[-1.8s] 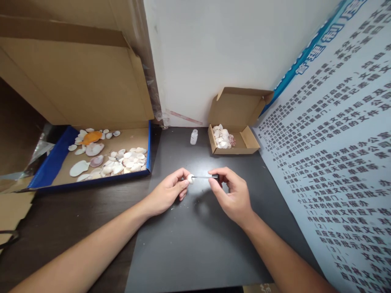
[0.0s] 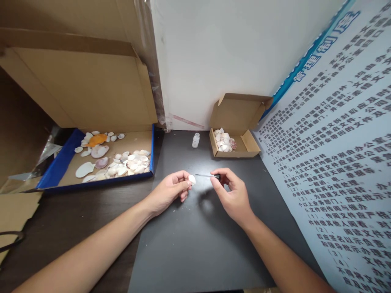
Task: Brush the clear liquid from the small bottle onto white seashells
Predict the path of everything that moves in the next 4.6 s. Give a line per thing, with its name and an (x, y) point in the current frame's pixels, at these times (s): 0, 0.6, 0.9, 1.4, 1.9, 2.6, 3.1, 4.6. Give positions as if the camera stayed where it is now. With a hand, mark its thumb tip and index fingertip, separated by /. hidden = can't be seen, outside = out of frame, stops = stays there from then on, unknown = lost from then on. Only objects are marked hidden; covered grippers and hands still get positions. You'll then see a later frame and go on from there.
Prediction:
small white seashell: (192, 179) (192, 178) (191, 177) (190, 176) (188, 175) (188, 172) (186, 173) (191, 177)
small brush with black cap handle: (210, 176) (210, 180) (208, 181) (206, 181) (205, 182) (203, 181) (206, 179) (208, 175)
left hand: (196, 181)/(191, 184) (194, 180)/(192, 182) (194, 179)/(192, 182) (193, 178)/(191, 181) (192, 176)/(186, 181) (190, 175)/(186, 178) (190, 175)/(185, 178) (194, 180)/(190, 183)
right hand: (212, 180)/(210, 178) (212, 181)/(209, 179) (210, 182)/(207, 180) (210, 183)/(207, 180) (208, 184)/(205, 182) (205, 184)/(204, 182) (206, 183)/(203, 179) (208, 178)/(207, 174)

